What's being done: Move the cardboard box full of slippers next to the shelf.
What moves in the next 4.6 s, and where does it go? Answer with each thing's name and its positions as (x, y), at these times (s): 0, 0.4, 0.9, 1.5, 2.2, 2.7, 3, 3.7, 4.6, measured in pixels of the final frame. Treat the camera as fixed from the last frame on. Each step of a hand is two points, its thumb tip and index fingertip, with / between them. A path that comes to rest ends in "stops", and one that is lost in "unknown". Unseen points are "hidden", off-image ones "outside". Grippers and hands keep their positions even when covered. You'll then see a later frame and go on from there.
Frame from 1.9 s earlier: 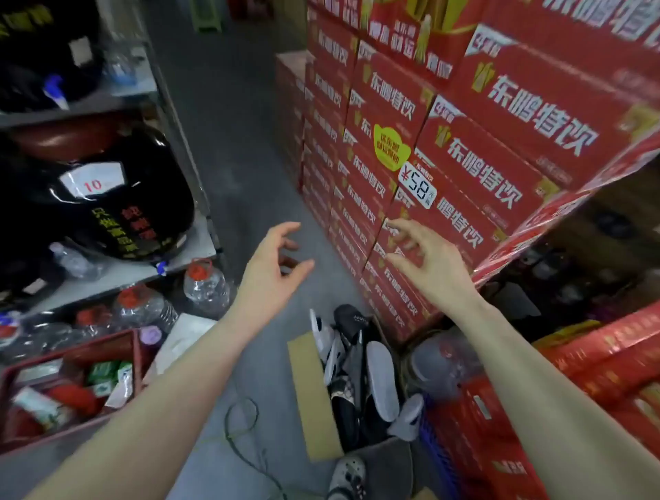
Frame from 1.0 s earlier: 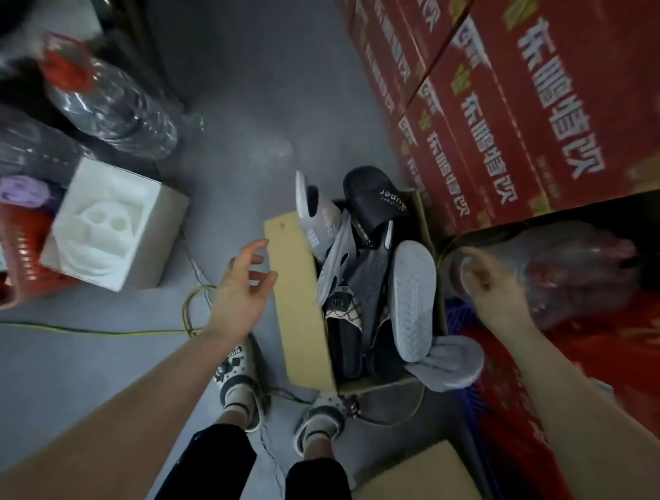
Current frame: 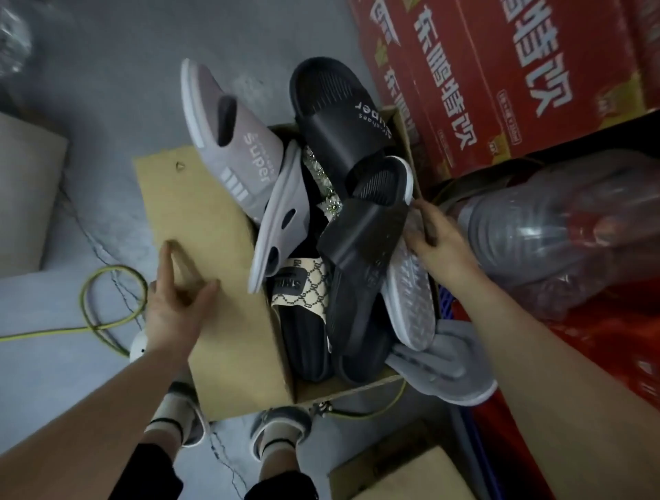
cardboard box of rubber slides: (315, 268) (312, 264) (315, 264) (299, 251) hidden hidden hidden hidden hidden
light gray slide slipper: (445, 363) (445, 363) (432, 372) (460, 483) hidden hidden hidden hidden hidden
left hand: (221, 279)/(164, 240) (218, 276)/(188, 217) (203, 278)/(165, 213) (16, 189)/outside unknown
right hand: (404, 230)/(413, 198) (431, 237)/(439, 196) (428, 256)/(425, 198) (496, 254)/(476, 161) unknown

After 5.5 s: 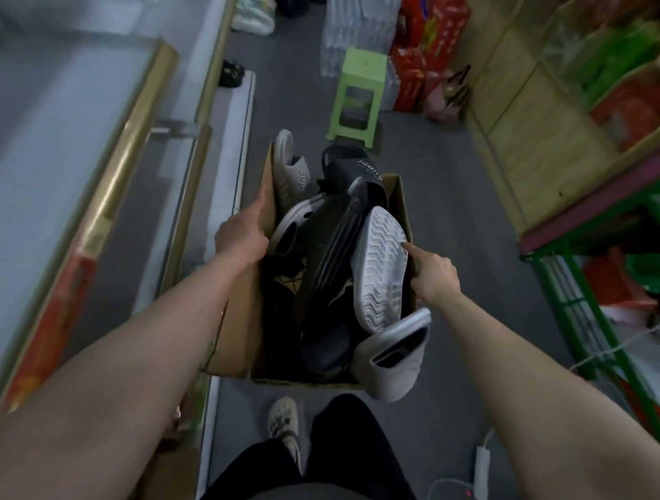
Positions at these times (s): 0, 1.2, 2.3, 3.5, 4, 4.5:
cardboard box of rubber slides: (325, 283) (351, 25) (376, 16) (374, 23) (376, 29) (376, 29)
light gray slide slipper: (392, 356) (383, 11) (401, 5) (403, 12) stops
left hand: (255, 234)/(261, 181) outside outside outside outside outside
right hand: (428, 279)/(402, 239) (403, 16)/(394, 4) (410, 11)/(406, 3) (406, 20)/(404, 17) outside outside

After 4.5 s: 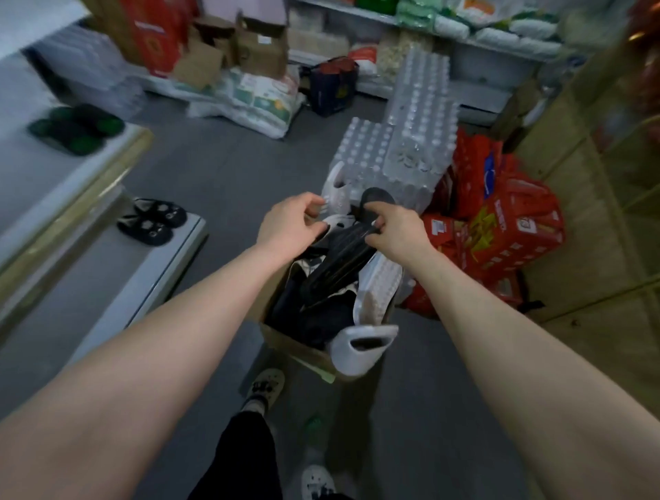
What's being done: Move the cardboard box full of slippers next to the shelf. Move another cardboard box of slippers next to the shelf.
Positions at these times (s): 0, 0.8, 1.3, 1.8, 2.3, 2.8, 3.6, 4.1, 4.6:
left hand: (324, 224)/(322, 203) outside unknown
right hand: (371, 236)/(367, 209) outside unknown

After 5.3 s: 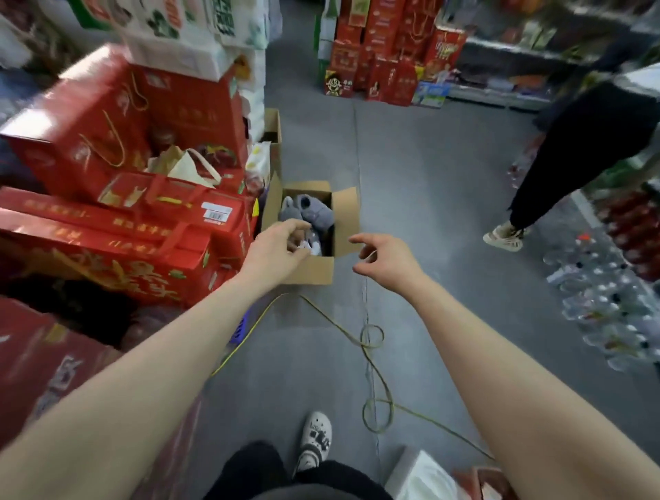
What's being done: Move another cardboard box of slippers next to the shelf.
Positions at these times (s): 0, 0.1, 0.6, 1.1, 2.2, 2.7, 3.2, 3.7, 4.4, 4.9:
cardboard box of plush slippers: (309, 235) (309, 235) (309, 235) (309, 235) (309, 235) (307, 234) (308, 241) (307, 243) (326, 234) (346, 240)
left hand: (305, 251)/(309, 228) (312, 221)/(316, 200) (298, 139)/(296, 126) (287, 121)/(277, 118) (336, 171)/(328, 176) (303, 195)/(295, 201) (321, 208)/(315, 217) (349, 213)/(348, 224) (372, 204)/(365, 216) (411, 206)/(411, 218)
right hand: (355, 267)/(349, 239) (357, 231)/(349, 208) (325, 139)/(314, 129) (301, 124)/(287, 122) (310, 159)/(303, 165) (277, 192)/(266, 199) (292, 200)/(286, 210) (294, 200)/(289, 211) (305, 180)/(300, 193) (324, 172)/(319, 181)

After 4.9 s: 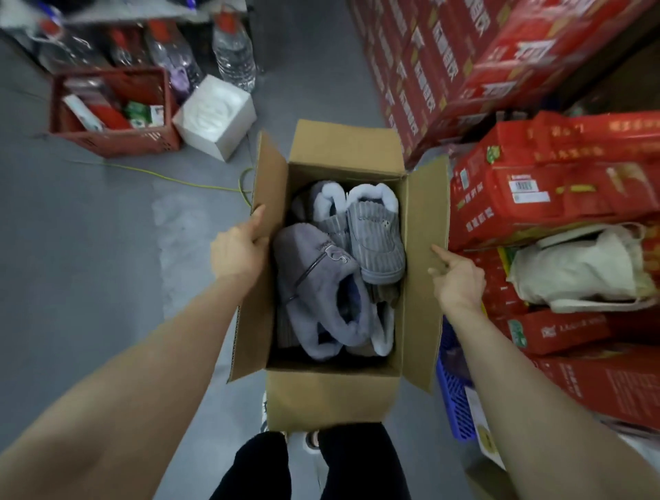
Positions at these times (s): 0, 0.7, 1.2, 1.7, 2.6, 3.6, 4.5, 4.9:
cardboard box of plush slippers: (338, 268) (315, 96) outside outside outside outside outside outside
left hand: (262, 240)/(261, 207) outside outside outside outside outside outside outside
right hand: (437, 271)/(435, 245) (404, 3)/outside outside outside outside outside outside outside

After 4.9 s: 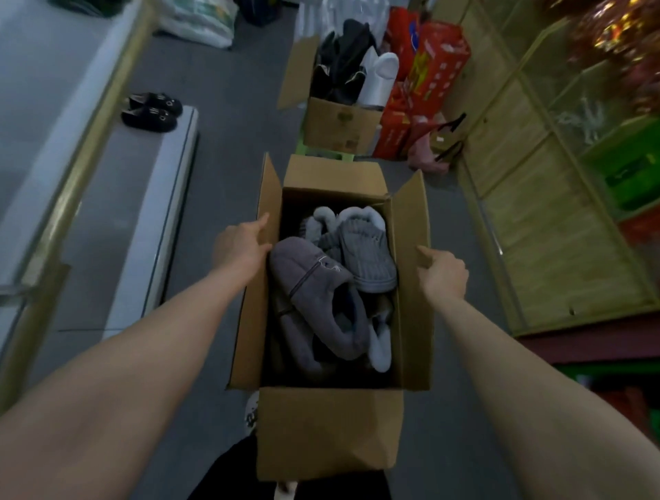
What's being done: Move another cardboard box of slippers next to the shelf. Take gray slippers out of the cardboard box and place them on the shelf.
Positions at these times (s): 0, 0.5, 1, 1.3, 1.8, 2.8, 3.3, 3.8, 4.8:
cardboard box of plush slippers: (332, 297) (348, 247) (356, 244) (351, 252) stops
light gray slide slipper: (379, 80) (379, 80) (379, 80) (379, 80) (379, 80) (379, 80) (379, 80) (379, 80) (368, 23)
left hand: (271, 241)/(266, 210) (314, 199)/(309, 180) (328, 203)/(326, 190) (321, 218)/(322, 204) (342, 202)/(340, 192) (359, 81)/(359, 66) (318, 30)/(324, 19) (336, 27)/(343, 20) (354, 34)/(360, 25)
right hand: (424, 266)/(421, 245) (417, 206)/(410, 195) (406, 208)/(403, 201) (393, 224)/(389, 218) (389, 203)/(384, 203) (383, 90)/(381, 80) (345, 45)/(351, 33) (389, 48)/(390, 36) outside

